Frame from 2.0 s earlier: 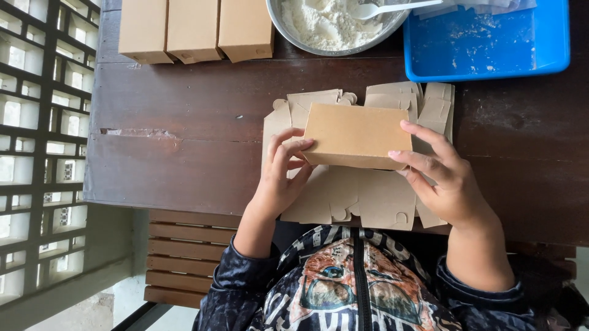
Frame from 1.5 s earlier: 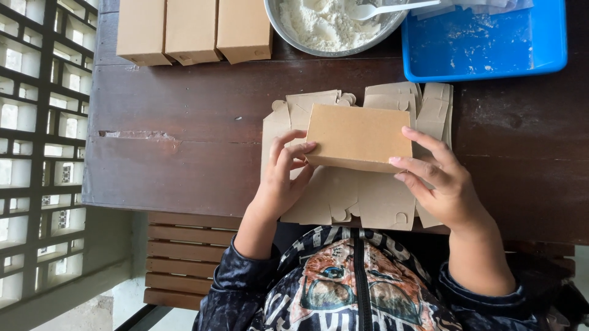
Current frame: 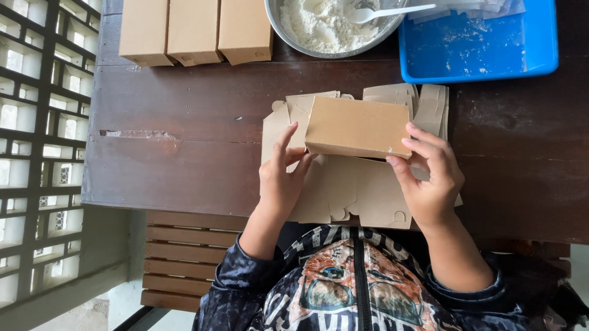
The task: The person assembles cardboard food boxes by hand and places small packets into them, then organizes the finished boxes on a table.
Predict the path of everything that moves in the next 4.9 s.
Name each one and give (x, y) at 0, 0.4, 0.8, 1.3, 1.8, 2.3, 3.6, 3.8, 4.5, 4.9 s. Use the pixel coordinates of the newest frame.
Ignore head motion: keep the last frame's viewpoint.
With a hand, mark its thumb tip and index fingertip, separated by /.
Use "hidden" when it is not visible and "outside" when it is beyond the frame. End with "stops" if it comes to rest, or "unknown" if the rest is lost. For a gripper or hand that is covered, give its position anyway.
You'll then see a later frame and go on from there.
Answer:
left hand: (309, 155)/(290, 123) (317, 152)/(283, 122) (316, 152)/(282, 119) (315, 155)/(291, 121) (318, 155)/(321, 131) (320, 156)/(324, 132) (345, 173)/(334, 134) (365, 210)/(350, 127) (342, 164)/(348, 84) (344, 165)/(350, 83)
right hand: (391, 153)/(406, 140) (395, 154)/(406, 142) (400, 154)/(406, 145) (400, 156)/(406, 145) (401, 161)/(406, 145) (405, 163)/(432, 136) (382, 156)/(385, 119) (373, 161)/(384, 121) (333, 193)/(333, 131) (340, 166)/(344, 113)

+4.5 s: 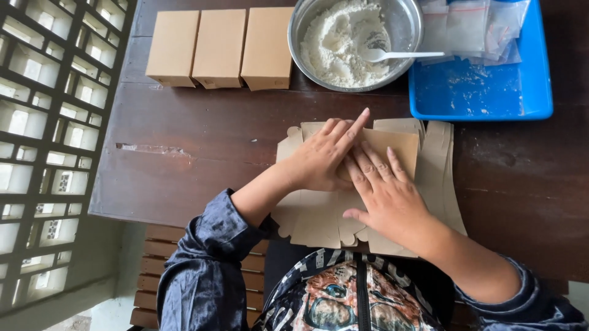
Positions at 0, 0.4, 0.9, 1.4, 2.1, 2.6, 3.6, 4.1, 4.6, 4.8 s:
brown cardboard food box: (373, 156) (366, 158) (371, 171) (383, 177) (375, 143) (308, 146) (78, 111) (88, 81) (100, 59) (108, 56)
left hand: (353, 189)/(364, 115) (357, 190)/(366, 114) (355, 185)/(343, 116) (353, 184)/(340, 150) (336, 156)/(339, 138) (291, 142)/(301, 125) (74, 113)/(96, 111) (84, 85)/(83, 89) (97, 59)/(103, 62) (104, 57)/(107, 64)
right hand: (344, 217)/(348, 158) (353, 191)/(358, 141) (375, 188)/(385, 132) (392, 190)/(399, 146) (391, 157)/(402, 123) (384, 164)/(384, 130) (371, 167)/(369, 139) (371, 160)/(368, 138) (375, 155)/(372, 141) (375, 156)/(371, 141)

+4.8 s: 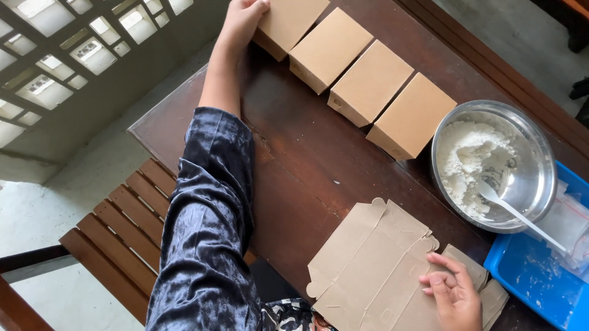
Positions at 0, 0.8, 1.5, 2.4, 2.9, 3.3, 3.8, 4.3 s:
brown cardboard food box: (288, 20) (291, 20) (300, 19) stops
steel bowl of flour with spoon: (493, 166) (493, 166) (493, 166) (493, 166) (500, 170) (507, 181) (517, 201) (517, 201)
blue plastic tray with packets: (549, 257) (549, 257) (549, 257) (549, 257) (549, 257) (587, 264) outside outside
right hand: (432, 275)/(434, 258) (433, 275)/(431, 259) (432, 277)/(429, 260) (474, 276)/(470, 265) (483, 231)/(488, 217) (489, 240)/(490, 230) (513, 276)/(524, 260) (513, 316)/(520, 309)

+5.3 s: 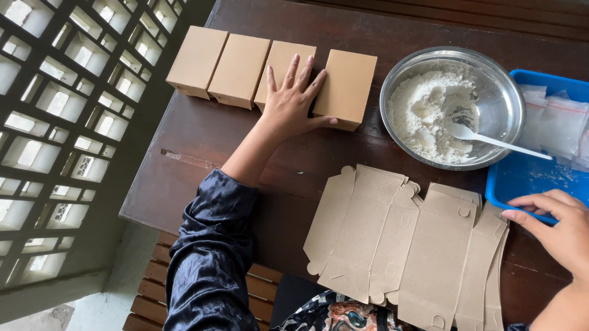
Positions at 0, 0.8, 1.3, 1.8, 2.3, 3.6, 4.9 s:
brown cardboard food box: (239, 70) (239, 70) (239, 70) (239, 70) (239, 70) (239, 70) (255, 70)
brown cardboard food box: (286, 75) (286, 75) (286, 75) (285, 77) (285, 77) (304, 81) (304, 81)
left hand: (337, 122)/(325, 70) (348, 125)/(334, 71) (345, 120)/(327, 65) (279, 104)/(259, 69) (278, 111)/(264, 72) (291, 110)/(273, 61) (266, 103)/(226, 74)

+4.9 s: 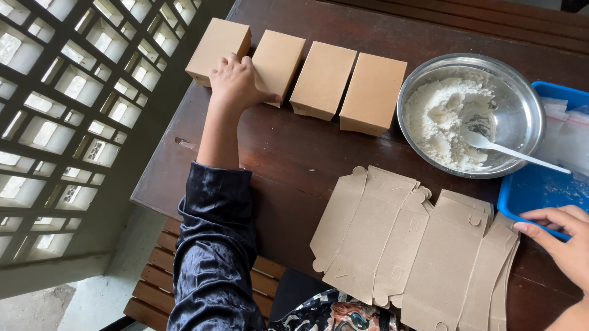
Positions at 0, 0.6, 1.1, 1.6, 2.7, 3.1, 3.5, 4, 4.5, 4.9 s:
brown cardboard food box: (217, 50) (217, 50) (217, 50) (217, 50) (223, 53) (229, 57) (236, 56) (237, 56) (238, 55) (244, 57)
left hand: (283, 100)/(246, 68) (285, 100)/(251, 69) (286, 101)/(250, 69) (288, 102)/(258, 54) (230, 83)/(198, 49) (238, 86)/(209, 54) (243, 87)/(218, 53) (244, 87)/(221, 54) (245, 87)/(222, 53) (282, 70)/(231, 1)

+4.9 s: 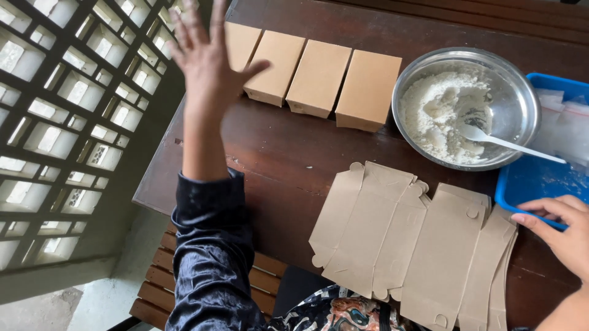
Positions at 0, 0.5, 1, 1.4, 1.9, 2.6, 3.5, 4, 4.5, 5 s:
stack of flat cardboard box blanks: (411, 244) (411, 244) (411, 244) (416, 239) (411, 237) (417, 243) (406, 231) (401, 238) stops
left hand: (275, 70)/(223, 4) (401, 253)/(433, 194) (411, 241)/(421, 176) (402, 236)/(416, 174) (382, 212)/(384, 168) (380, 203)/(388, 163) (369, 181)/(371, 166) (365, 204)/(371, 164) (373, 221)/(384, 173) (374, 222)/(391, 201)
right hand: (519, 216)/(521, 210) (533, 217)/(536, 210) (534, 212)/(537, 207) (532, 206)/(539, 195) (431, 234)/(444, 182) (445, 208)/(456, 204) (477, 244)/(524, 216) (470, 248)/(525, 216) (446, 229)/(457, 198) (441, 228)/(446, 195)

